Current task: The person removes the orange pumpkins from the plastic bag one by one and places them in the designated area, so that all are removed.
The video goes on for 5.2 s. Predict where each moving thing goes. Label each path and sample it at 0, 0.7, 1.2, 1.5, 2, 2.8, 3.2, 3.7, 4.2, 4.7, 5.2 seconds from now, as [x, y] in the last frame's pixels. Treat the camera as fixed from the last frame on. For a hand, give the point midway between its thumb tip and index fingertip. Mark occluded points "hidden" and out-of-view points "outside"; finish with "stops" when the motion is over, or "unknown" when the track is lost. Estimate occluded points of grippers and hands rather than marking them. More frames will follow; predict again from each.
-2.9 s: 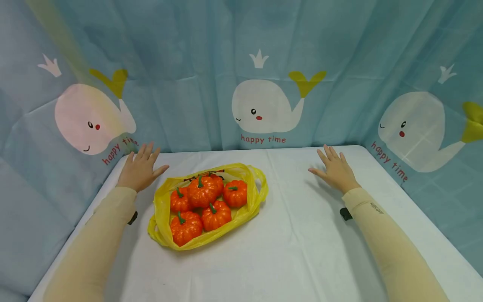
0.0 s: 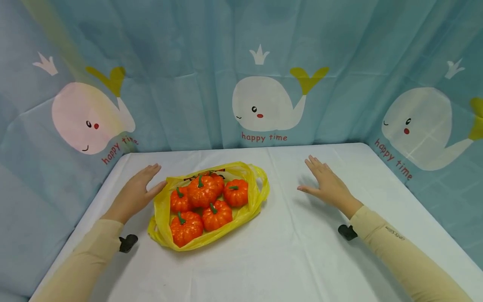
left hand: [156, 176] [158, 184] stops

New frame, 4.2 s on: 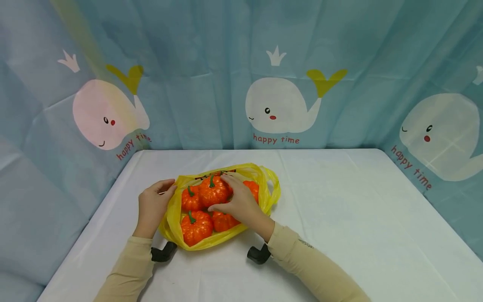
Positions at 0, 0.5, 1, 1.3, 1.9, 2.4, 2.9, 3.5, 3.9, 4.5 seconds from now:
orange pumpkin: [214, 191] [213, 191] [214, 190] [217, 189] [227, 185] [242, 182] [259, 180] [280, 179] [290, 178] [299, 175]
right hand: [209, 193] [207, 191] [207, 188] [210, 187] [222, 183] [237, 180] [256, 179] [277, 178] [288, 178] [297, 174]

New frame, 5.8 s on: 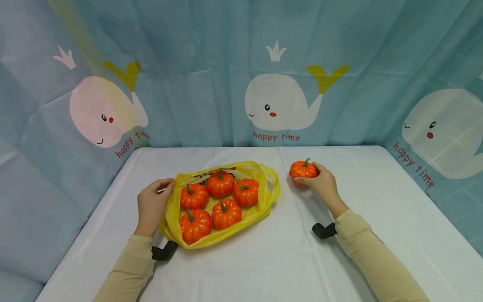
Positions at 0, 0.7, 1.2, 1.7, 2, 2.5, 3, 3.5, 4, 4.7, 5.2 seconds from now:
right hand: [303, 170] [303, 172] [304, 172] [304, 173] [304, 172] [308, 177] [297, 183] [273, 191] [247, 197] [227, 203] [220, 207]

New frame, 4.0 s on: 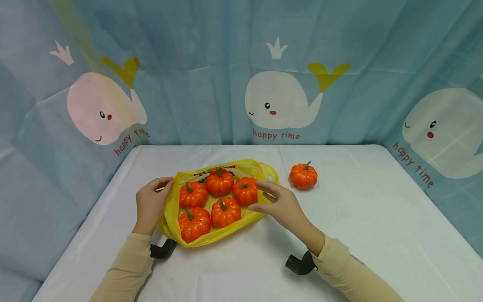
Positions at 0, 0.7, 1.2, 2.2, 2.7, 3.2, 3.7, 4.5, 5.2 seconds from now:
orange pumpkin: [226, 212] [226, 212] [226, 212] [225, 213] [225, 211] [229, 203] [243, 192] [280, 185] [311, 184]
right hand: [247, 196] [227, 202] [219, 206] [219, 211] [218, 209] [223, 200] [237, 190] [277, 182] [310, 179]

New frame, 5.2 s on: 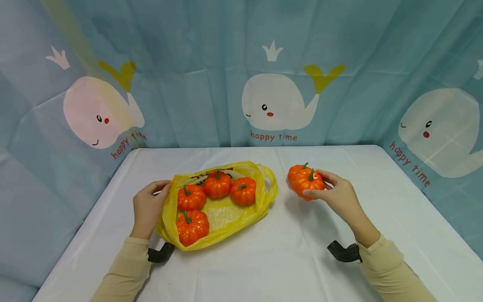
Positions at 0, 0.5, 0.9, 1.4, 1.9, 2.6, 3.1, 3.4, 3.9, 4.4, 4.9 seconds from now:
orange pumpkin: [309, 185] [326, 183] [333, 179] stops
right hand: [308, 180] [325, 178] [334, 175] [337, 170] [337, 171] [336, 172] [336, 171] [338, 168] [325, 175] [295, 185] [270, 194]

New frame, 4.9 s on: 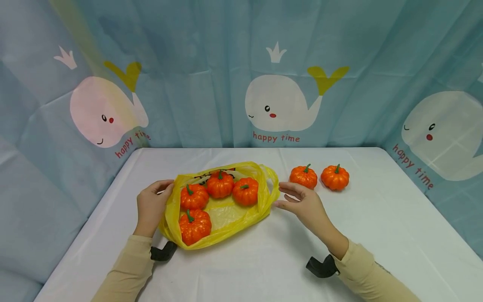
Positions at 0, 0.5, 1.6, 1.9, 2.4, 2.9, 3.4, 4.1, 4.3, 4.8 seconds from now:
orange pumpkin: [195, 226] [195, 226] [195, 226] [195, 226] [195, 226] [195, 226] [195, 226] [209, 210] [219, 206] [244, 198]
right hand: [272, 194] [252, 203] [209, 214] [200, 216] [192, 221] [189, 223] [189, 224] [206, 208] [216, 202] [243, 196]

